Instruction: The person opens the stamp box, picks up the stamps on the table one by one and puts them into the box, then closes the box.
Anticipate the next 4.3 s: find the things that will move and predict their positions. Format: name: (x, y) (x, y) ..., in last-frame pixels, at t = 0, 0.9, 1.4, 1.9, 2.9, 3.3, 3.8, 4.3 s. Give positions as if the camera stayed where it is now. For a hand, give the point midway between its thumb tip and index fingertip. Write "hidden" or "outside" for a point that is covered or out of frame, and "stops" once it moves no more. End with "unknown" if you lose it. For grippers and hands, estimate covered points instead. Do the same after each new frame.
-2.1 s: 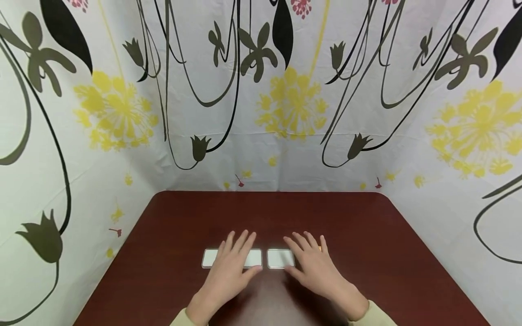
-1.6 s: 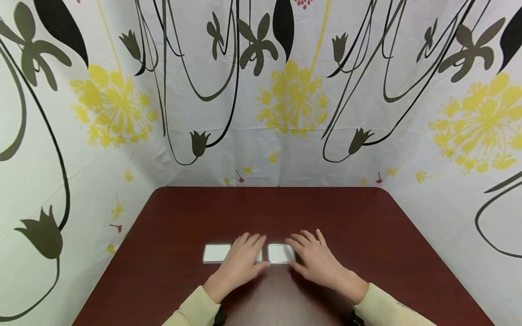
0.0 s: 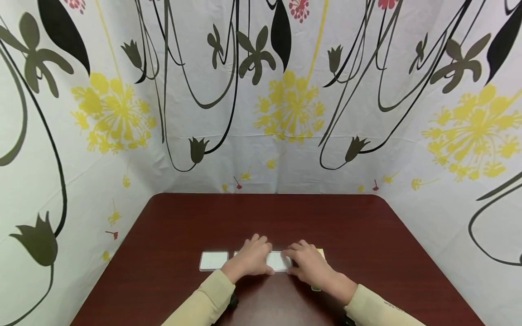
clear plastic box lid: (278, 261) (279, 260) (279, 260) (279, 260) (279, 253) (279, 243) (277, 234) (277, 228)
left hand: (277, 265) (276, 267) (276, 266) (277, 265) (276, 255) (275, 246) (274, 236) (275, 230)
right hand: (289, 263) (289, 264) (290, 264) (290, 265) (290, 256) (290, 247) (289, 237) (288, 231)

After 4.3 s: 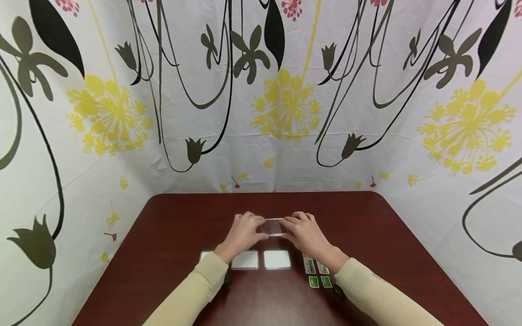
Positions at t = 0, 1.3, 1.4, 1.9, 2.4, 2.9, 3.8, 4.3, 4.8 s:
left hand: (272, 228) (273, 232) (272, 232) (272, 232) (271, 232) (270, 231) (256, 234) (248, 244) (242, 254)
right hand: (286, 229) (284, 232) (284, 233) (285, 233) (285, 233) (285, 232) (275, 233) (265, 243) (258, 252)

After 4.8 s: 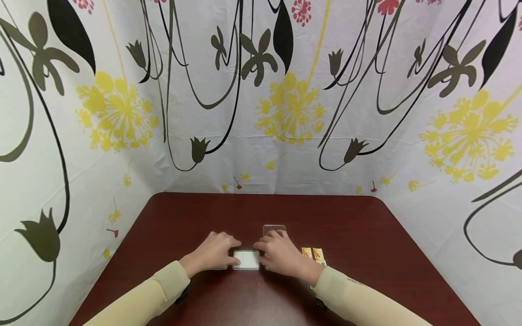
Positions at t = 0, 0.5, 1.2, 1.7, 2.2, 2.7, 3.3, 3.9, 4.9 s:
right hand: (261, 253) (256, 260) stops

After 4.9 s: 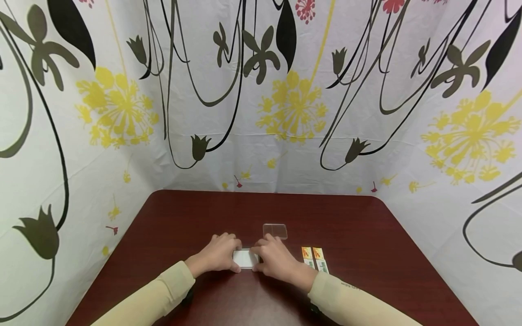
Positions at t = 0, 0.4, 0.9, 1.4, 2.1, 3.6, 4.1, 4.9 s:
clear plastic box lid: (245, 258) (246, 256) (246, 247) (247, 236) (248, 232) stops
left hand: (245, 262) (246, 260) (244, 248) (245, 238) (247, 233) (247, 232) (237, 230) (218, 245)
right hand: (256, 261) (256, 260) (256, 248) (258, 240) (258, 234) (260, 234) (255, 231) (230, 251)

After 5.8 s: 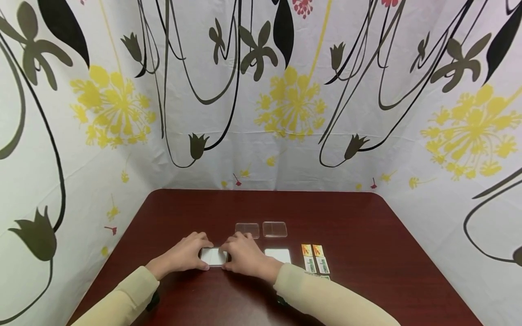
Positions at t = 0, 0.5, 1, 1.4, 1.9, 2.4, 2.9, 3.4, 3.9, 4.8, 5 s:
clear plastic box lid: (214, 256) (214, 256) (214, 257) (214, 257) (214, 257) (214, 257) (214, 257) (213, 253) (214, 244) (216, 226) (217, 228)
left hand: (216, 258) (217, 259) (217, 261) (217, 261) (217, 260) (216, 261) (215, 260) (216, 254) (213, 245) (216, 227) (218, 228)
right hand: (226, 261) (225, 261) (226, 261) (226, 259) (226, 260) (226, 259) (226, 259) (225, 255) (226, 247) (229, 228) (229, 229)

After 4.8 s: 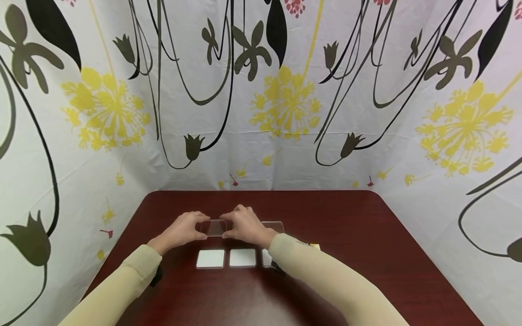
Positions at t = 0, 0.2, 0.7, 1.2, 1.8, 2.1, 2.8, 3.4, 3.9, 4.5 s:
left hand: (213, 228) (215, 229) (215, 232) (215, 232) (217, 229) (219, 225) (243, 232) (267, 247) (274, 252) (275, 254)
right hand: (225, 228) (226, 230) (227, 233) (227, 233) (230, 231) (236, 227) (261, 227) (293, 232) (305, 239) (305, 244)

